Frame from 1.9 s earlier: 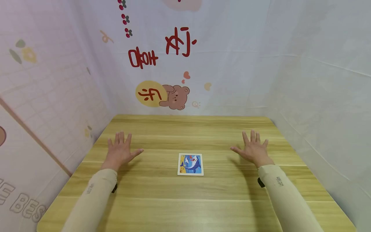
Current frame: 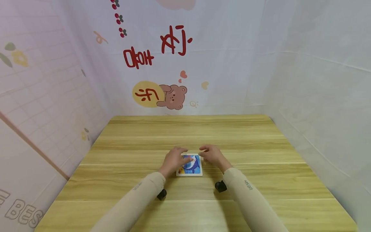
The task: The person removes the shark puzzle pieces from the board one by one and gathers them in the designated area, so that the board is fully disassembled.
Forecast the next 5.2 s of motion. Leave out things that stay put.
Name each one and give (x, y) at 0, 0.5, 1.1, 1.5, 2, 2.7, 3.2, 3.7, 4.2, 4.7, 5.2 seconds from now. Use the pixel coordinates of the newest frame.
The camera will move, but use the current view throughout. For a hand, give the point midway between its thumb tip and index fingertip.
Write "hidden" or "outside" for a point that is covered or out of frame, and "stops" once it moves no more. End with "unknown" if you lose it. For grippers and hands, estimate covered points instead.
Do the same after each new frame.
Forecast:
right hand: (199, 153) (198, 158) (198, 159) (199, 158) (200, 158) (200, 158) (200, 158) (199, 158) (199, 159) stops

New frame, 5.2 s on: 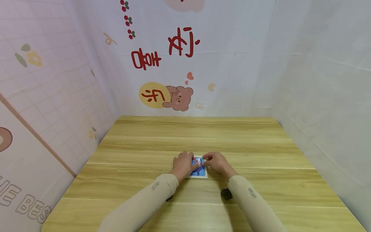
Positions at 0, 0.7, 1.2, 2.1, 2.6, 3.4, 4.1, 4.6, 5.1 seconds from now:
blue and white corner puzzle piece: (201, 160) (210, 156) (214, 155) hidden hidden (215, 156) stops
blue and red puzzle piece: (195, 159) (195, 159) (195, 159) (195, 159) (195, 159) (194, 160) (194, 159) (197, 156) (213, 152)
right hand: (203, 163) (212, 159) (217, 158) (208, 155) (197, 161) (196, 161) (195, 159) (199, 156) (215, 150)

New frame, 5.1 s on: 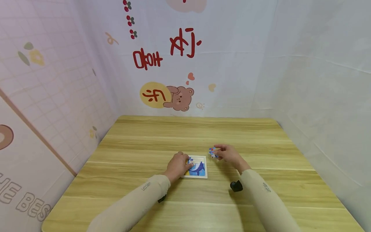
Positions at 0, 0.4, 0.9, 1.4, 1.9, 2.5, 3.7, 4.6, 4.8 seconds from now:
blue and red puzzle piece: (213, 152) (224, 154) (225, 156) stops
left hand: (191, 164) (191, 164) (191, 164) (191, 164) (187, 164) (186, 169) stops
right hand: (215, 150) (227, 154) (228, 156) (228, 157) (220, 154) (194, 159) (192, 162) stops

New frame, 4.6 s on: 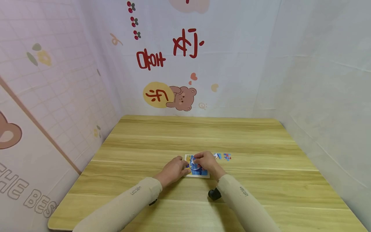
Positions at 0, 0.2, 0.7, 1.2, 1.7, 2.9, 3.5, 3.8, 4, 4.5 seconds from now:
yellow and blue corner puzzle piece: (191, 159) (191, 159) (191, 156) (195, 156) (200, 156) (239, 152) (238, 155) stops
right hand: (194, 161) (193, 160) (194, 157) (198, 155) (203, 156) (242, 152) (242, 156) stops

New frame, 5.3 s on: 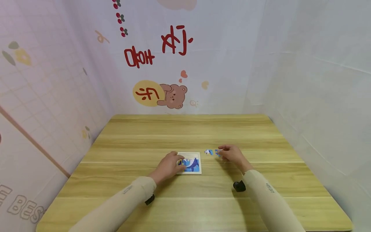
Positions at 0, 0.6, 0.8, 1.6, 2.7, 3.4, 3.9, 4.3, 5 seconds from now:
dark blue shark puzzle piece: (195, 162) (195, 162) (195, 161) (196, 161) (196, 161) (207, 158) (207, 162) stops
left hand: (184, 164) (188, 166) stops
right hand: (219, 151) (197, 160) (196, 161) (196, 161) (198, 159) (210, 158) (209, 163) stops

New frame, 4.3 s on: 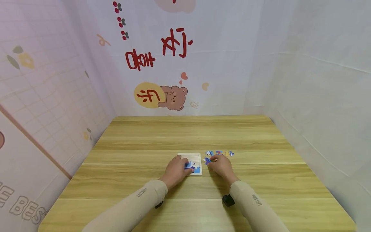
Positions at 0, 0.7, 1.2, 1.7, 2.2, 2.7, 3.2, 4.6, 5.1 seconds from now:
light blue and white puzzle piece: (190, 164) (190, 164) (190, 164) (190, 164) (188, 164) (188, 164) (188, 164) (190, 160) (197, 158)
right hand: (209, 164) (211, 166) (211, 165) (197, 164) (193, 165) (191, 166) (191, 166) (192, 161) (200, 159)

